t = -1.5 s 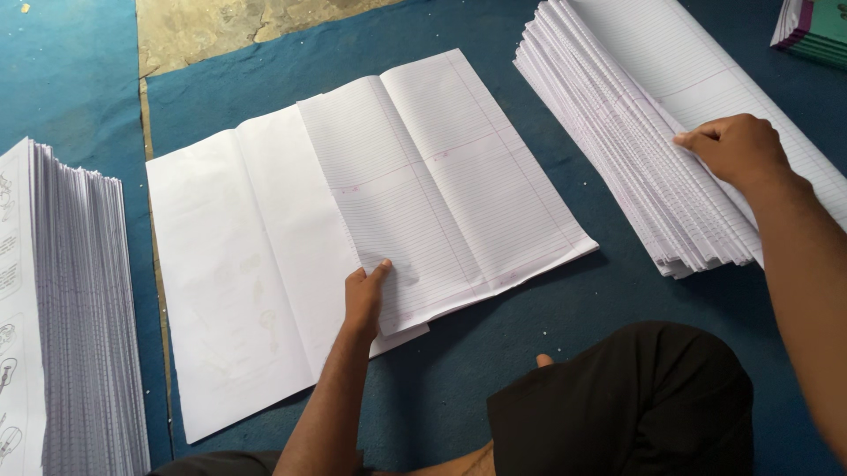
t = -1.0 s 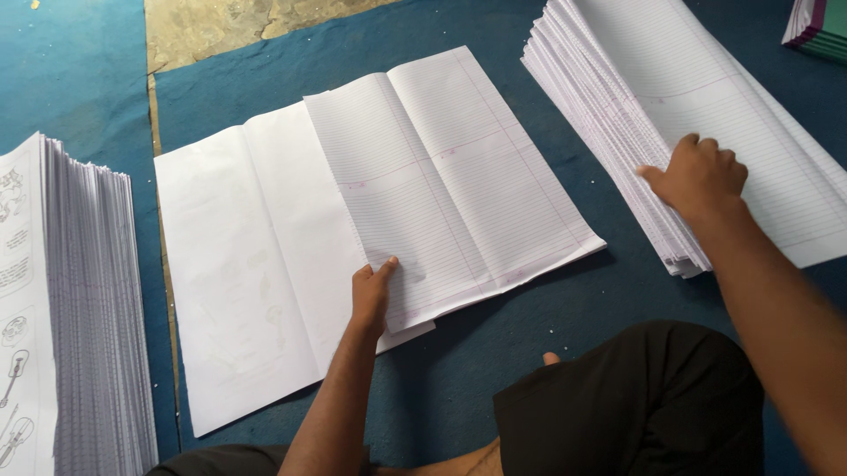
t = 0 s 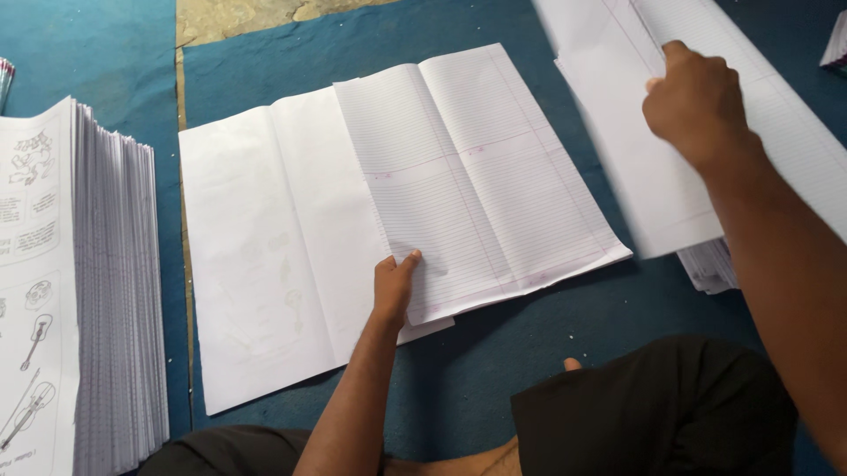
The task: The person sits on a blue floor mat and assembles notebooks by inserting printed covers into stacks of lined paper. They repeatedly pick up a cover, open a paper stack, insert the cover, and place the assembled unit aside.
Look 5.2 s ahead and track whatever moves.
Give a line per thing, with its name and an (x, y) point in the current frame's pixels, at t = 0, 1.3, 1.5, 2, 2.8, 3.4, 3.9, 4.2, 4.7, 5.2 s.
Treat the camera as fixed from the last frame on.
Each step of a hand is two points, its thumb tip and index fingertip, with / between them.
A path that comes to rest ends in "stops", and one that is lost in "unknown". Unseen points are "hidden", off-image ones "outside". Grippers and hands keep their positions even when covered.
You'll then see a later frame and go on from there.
folded bundle of lined paper: (635, 86) (530, 150) (530, 151) (530, 151) (526, 154) (530, 139) (527, 163) (526, 163) (521, 162) (516, 164)
lined paper sheet: (466, 178) (433, 183) (434, 184) (435, 184) (434, 180) (506, 159) (522, 163) (523, 163) (518, 162) (514, 164)
left hand: (416, 253)/(421, 260) (410, 252)/(416, 260) (412, 250)/(417, 259) (412, 252)/(418, 261) (428, 234)/(430, 242) (544, 237)/(542, 216) (498, 264)/(495, 257) (510, 259)/(507, 258) (521, 252)/(513, 255) (515, 263)/(511, 266)
right hand: (650, 86)/(670, 58) (560, 156)/(562, 147) (560, 156)/(562, 148) (560, 155)/(562, 146) (568, 165)/(582, 156) (529, 181)/(553, 165) (573, 193)/(593, 177) (575, 193)/(595, 178) (575, 197)/(590, 187) (561, 198)/(589, 183)

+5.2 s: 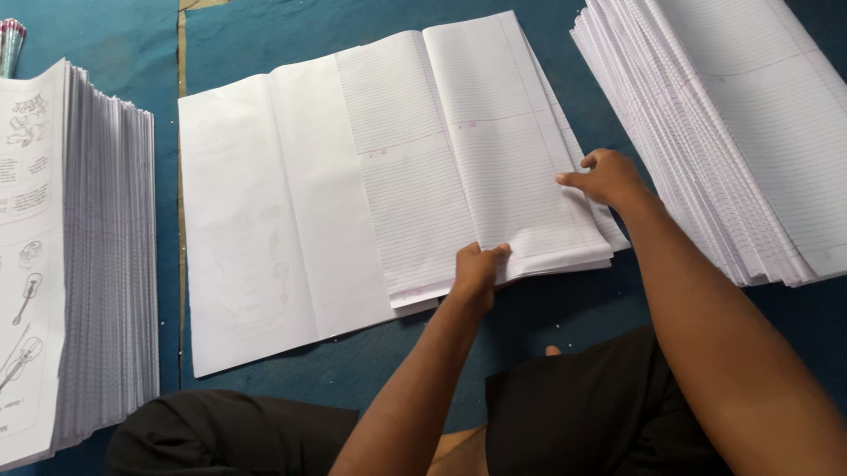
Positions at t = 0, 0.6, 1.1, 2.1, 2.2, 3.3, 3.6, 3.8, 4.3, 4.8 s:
folded bundle of lined paper: (513, 145) (487, 155) (430, 149) (362, 177) (362, 178) (357, 182) (361, 181) (361, 181) (356, 184) (352, 185)
lined paper sheet: (511, 145) (485, 155) (428, 149) (361, 178) (362, 178) (357, 182) (361, 181) (361, 181) (356, 184) (352, 185)
cover sheet printed with instruments: (290, 209) (290, 209) (290, 209) (262, 215) (262, 215) (252, 219) stops
left hand: (506, 248)/(504, 250) (460, 254)/(460, 255) (367, 259)/(373, 264) (211, 304)/(199, 300) (211, 305)/(199, 300) (203, 299)/(208, 295) (203, 298)/(210, 296) (201, 300)/(209, 296) (189, 281)/(208, 286) (205, 276)/(220, 280)
right hand: (559, 182)/(590, 167) (520, 194)/(530, 183) (467, 195)/(472, 179) (397, 223)/(404, 211) (397, 223)/(404, 211) (394, 226)/(400, 211) (395, 225)/(398, 212) (396, 227)/(400, 215) (383, 230)/(419, 207) (228, 312)/(236, 289)

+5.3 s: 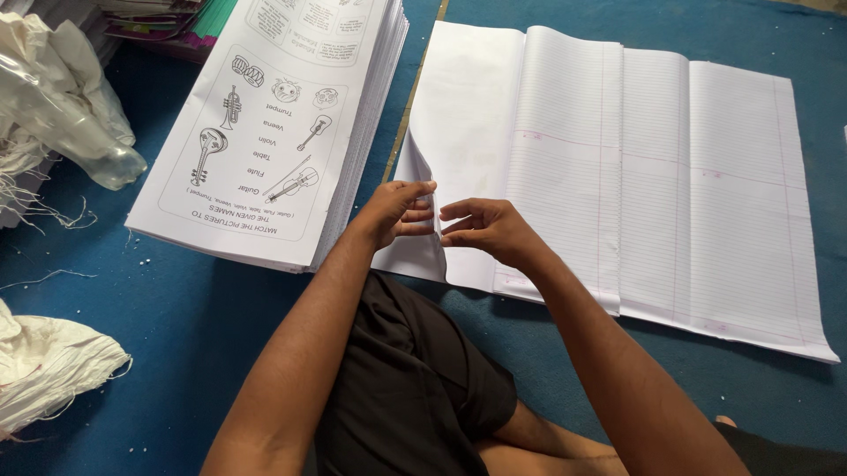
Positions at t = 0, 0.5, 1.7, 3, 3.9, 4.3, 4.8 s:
cover sheet printed with instruments: (468, 155) (468, 155) (525, 155) (571, 162) (576, 162) (556, 158) (539, 156)
left hand: (432, 184)/(420, 193) (431, 185)/(423, 195) (478, 222)/(475, 230) (519, 235)/(516, 243) (525, 225)/(526, 236) (496, 207)/(494, 219) (476, 197)/(474, 206)
right hand: (448, 235)/(444, 215) (441, 234)/(444, 211) (596, 241)/(601, 251) (620, 303)/(628, 267) (617, 267)/(626, 262) (612, 209)/(627, 241) (587, 193)/(582, 219)

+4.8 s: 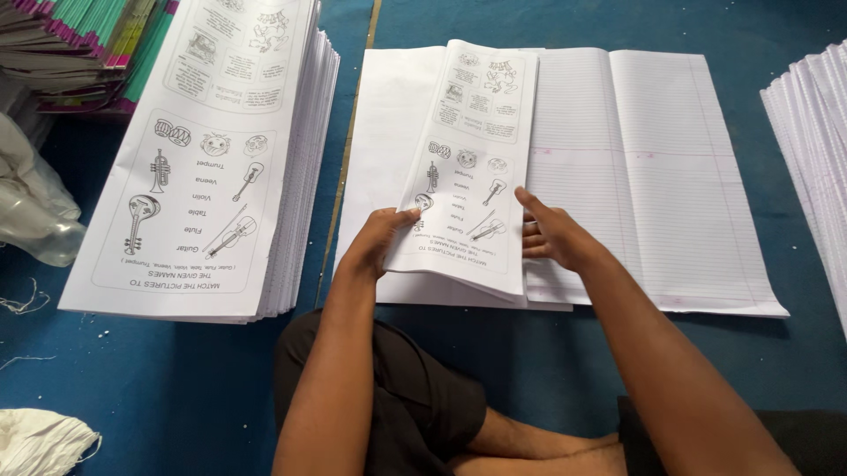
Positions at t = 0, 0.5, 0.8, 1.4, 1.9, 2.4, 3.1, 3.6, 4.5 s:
cover sheet printed with instruments: (470, 164) (479, 169) (484, 164) (474, 120) (526, 85) (545, 67) (549, 68) (544, 68) (451, 86)
left hand: (416, 212)/(418, 220) (431, 232)/(434, 243) (429, 231)/(430, 242) (420, 142)/(431, 147) (466, 89)/(477, 86) (476, 112)/(485, 115) (474, 137)/(480, 153) (471, 146)/(476, 163) (394, 124)/(393, 130)
right hand: (520, 193)/(525, 217) (506, 203)/(507, 209) (509, 196)/(515, 182) (524, 178)/(519, 153) (568, 128)/(573, 97) (571, 112)/(587, 78) (568, 123)/(570, 107) (557, 141)/(556, 130) (490, 146)/(488, 128)

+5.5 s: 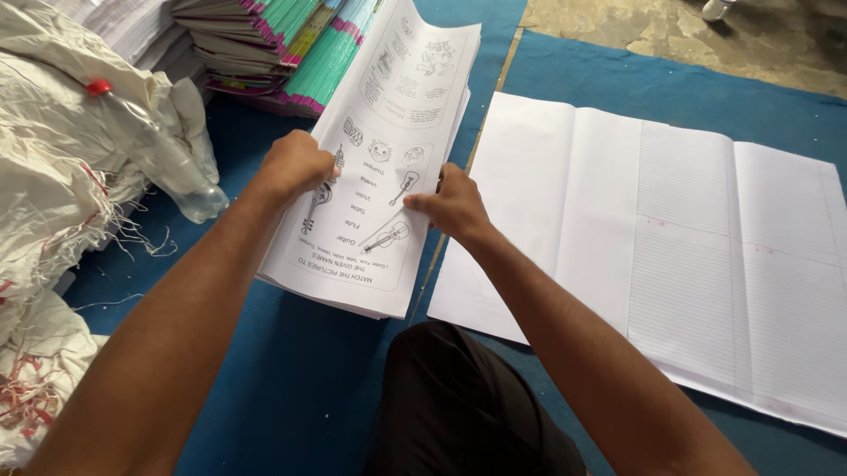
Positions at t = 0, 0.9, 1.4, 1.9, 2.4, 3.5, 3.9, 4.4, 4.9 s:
cover sheet printed with instruments: (384, 152) (371, 159) (360, 161) (369, 154) (354, 149) stops
left hand: (335, 173)/(317, 165) (323, 168)/(306, 180) (310, 173)/(302, 184) (329, 174)/(280, 132) (499, 179)/(492, 153) (621, 311)/(610, 295) (613, 309)/(605, 293) (611, 311)/(608, 294) (617, 314)/(618, 306)
right hand: (403, 198)/(425, 183) (389, 200)/(439, 186) (378, 202)/(434, 187) (428, 184)/(437, 186) (537, 205)/(531, 216) (648, 328)/(662, 323) (621, 338)/(655, 325) (638, 337)/(651, 333) (647, 332)/(654, 337)

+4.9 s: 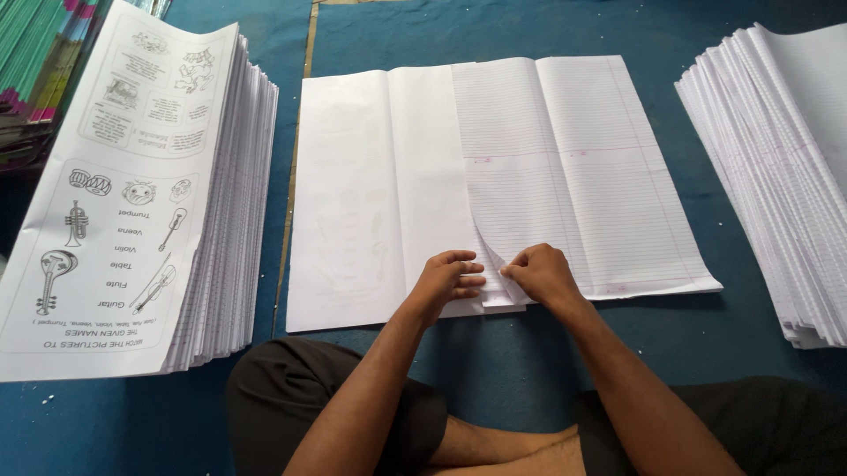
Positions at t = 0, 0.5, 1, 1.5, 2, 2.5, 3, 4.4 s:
folded bundle of lined paper: (818, 112) (818, 112) (818, 112) (818, 112) (818, 112) (818, 112) outside outside
left hand: (468, 265)/(473, 256) (501, 272)/(499, 280) (487, 280)/(486, 287) (482, 281)/(481, 286) (489, 261)/(478, 276) stops
right hand: (503, 271)/(513, 273) (510, 241)/(509, 274) (523, 240)/(521, 272) (591, 300)/(600, 294) (593, 306)/(601, 298) (677, 222)/(693, 224) (833, 208)/(838, 221) (772, 208)/(839, 201)

